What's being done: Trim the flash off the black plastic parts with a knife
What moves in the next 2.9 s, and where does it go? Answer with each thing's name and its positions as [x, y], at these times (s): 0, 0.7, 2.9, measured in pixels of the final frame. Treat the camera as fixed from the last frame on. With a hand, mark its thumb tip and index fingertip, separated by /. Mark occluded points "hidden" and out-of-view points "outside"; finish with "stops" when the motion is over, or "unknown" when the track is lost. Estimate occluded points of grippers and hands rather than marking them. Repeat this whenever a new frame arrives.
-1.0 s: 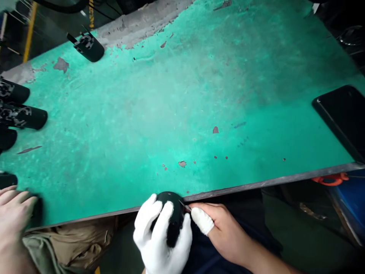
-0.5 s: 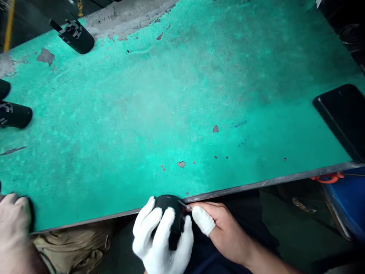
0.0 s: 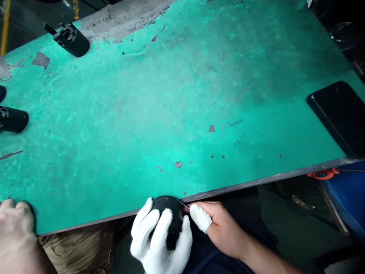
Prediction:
round black plastic part with prongs: [166, 217] [166, 221] [63, 59]
left hand: [178, 213]/[170, 216] [179, 218]/[176, 225] [98, 88]/[80, 81]

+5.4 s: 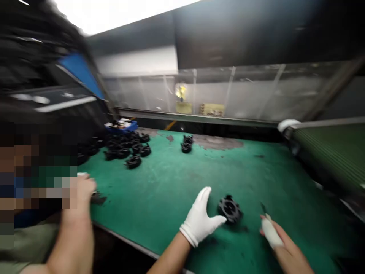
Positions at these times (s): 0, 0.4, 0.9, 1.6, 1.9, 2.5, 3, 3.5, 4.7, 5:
small metal trimming knife: [265, 212] [260, 242] [267, 240] [237, 227] [233, 222] [251, 205] [217, 236] [211, 242] [214, 243] [214, 243]
round black plastic part with prongs: [229, 210] [233, 224] [237, 235] [216, 216] [216, 217] [216, 221] [196, 227] [197, 227] [199, 233] [202, 235]
left hand: [224, 223]/[211, 192] [239, 239]/[234, 202] [245, 251]/[237, 214] [227, 235]/[211, 195] [226, 230]/[213, 200] [222, 237]/[219, 203] [207, 247]/[197, 204] [206, 240]/[199, 208] [208, 253]/[196, 208] [216, 258]/[204, 215]
right hand: [268, 229]/[258, 224] [278, 265]/[262, 248] [302, 273]/[282, 245] [255, 240]/[243, 228] [255, 230]/[239, 217] [269, 223]/[256, 209] [238, 250]/[222, 231] [233, 256]/[217, 236] [233, 257]/[221, 240] [235, 260]/[222, 241]

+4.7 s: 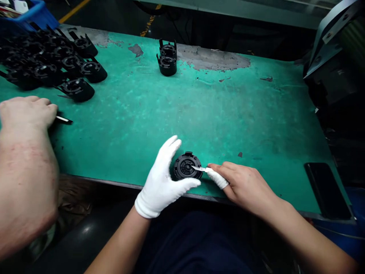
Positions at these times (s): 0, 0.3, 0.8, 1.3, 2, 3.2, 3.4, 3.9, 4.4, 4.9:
small metal trimming knife: [201, 170] [202, 170] [201, 169] [203, 169] [204, 168] [200, 169] [201, 163] [203, 161] [206, 172] [205, 168]
left hand: [199, 182]/[182, 143] [206, 183]/[193, 149] [207, 180]/[193, 149] [207, 181]/[193, 149] [208, 181]/[192, 148] stops
right hand: [221, 178]/[208, 166] [223, 179]/[210, 166] [223, 178]/[208, 166] [225, 179]/[210, 166] [220, 182]/[211, 168] [219, 173]/[205, 165] [218, 171]/[207, 162] [221, 167]/[211, 158] [219, 187]/[208, 180] [223, 180]/[211, 176]

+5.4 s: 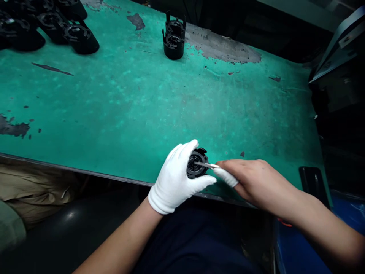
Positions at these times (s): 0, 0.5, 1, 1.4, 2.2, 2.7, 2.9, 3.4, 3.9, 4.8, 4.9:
small metal trimming knife: [207, 165] [209, 156] [209, 155] [209, 162] [209, 169] [208, 168] [210, 153] [215, 168] [217, 174] [221, 167] [218, 169]
round black plastic part with prongs: [197, 164] [197, 163] [198, 162] [197, 162] [199, 163] [198, 163] [198, 169] [203, 169] [203, 170] [206, 170] [206, 171]
left hand: [214, 181]/[198, 143] [215, 180]/[199, 144] [214, 179]/[199, 143] [214, 179]/[199, 145] [213, 177]/[201, 145] [213, 175]/[199, 144] [210, 184]/[190, 152] [212, 186]/[199, 148] [216, 190]/[201, 152] [215, 203]/[193, 162] [217, 193]/[197, 149]
right hand: [232, 176]/[217, 171] [227, 161]/[215, 155] [225, 157]/[214, 153] [231, 169]/[216, 164] [229, 182]/[215, 173] [222, 182]/[208, 177] [218, 163]/[206, 156] [236, 184]/[220, 168] [233, 192]/[218, 177] [237, 179]/[221, 166] [236, 183]/[222, 169]

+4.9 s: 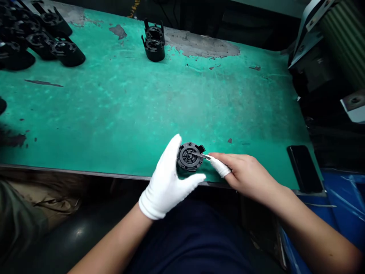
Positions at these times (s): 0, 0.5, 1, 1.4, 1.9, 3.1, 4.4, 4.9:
small metal trimming knife: [205, 157] [204, 165] [201, 160] [201, 159] [203, 154] [204, 161] [203, 172] [201, 169]
left hand: [203, 177]/[180, 139] [204, 173]/[187, 142] [201, 170]/[186, 148] [202, 172]/[186, 149] [204, 170]/[187, 151] [193, 171]/[194, 139] [204, 176]/[189, 147] [205, 176]/[188, 146]
right hand: [222, 167]/[209, 157] [217, 179]/[203, 167] [216, 166]/[206, 159] [218, 167]/[208, 156] [218, 162]/[208, 153] [218, 164]/[208, 159] [221, 182]/[206, 172] [222, 181]/[204, 171]

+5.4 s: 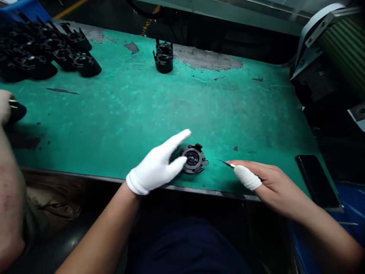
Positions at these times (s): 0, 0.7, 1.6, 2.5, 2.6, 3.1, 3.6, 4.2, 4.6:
small metal trimming knife: [229, 164] [205, 159] [200, 156] [207, 166] [206, 168] [205, 171] [202, 168] [201, 185] [182, 200]
round black plastic part with prongs: [192, 158] [190, 159] [192, 159] [190, 163] [189, 164] [191, 161] [191, 163] [184, 163] [184, 160]
left hand: [186, 163]/[189, 136] [200, 169]/[190, 142] [202, 169]/[188, 142] [199, 175]/[189, 143] [199, 174]/[190, 142] [198, 174]/[196, 143] [196, 176]/[198, 145] [196, 174]/[178, 147] [195, 171]/[178, 146]
right hand: [242, 176]/[226, 168] [219, 159]/[208, 154] [217, 161]/[206, 153] [228, 177]/[208, 165] [229, 177]/[208, 166] [230, 181]/[207, 171] [226, 174]/[205, 166] [207, 193]/[200, 199] [189, 216]/[184, 224]

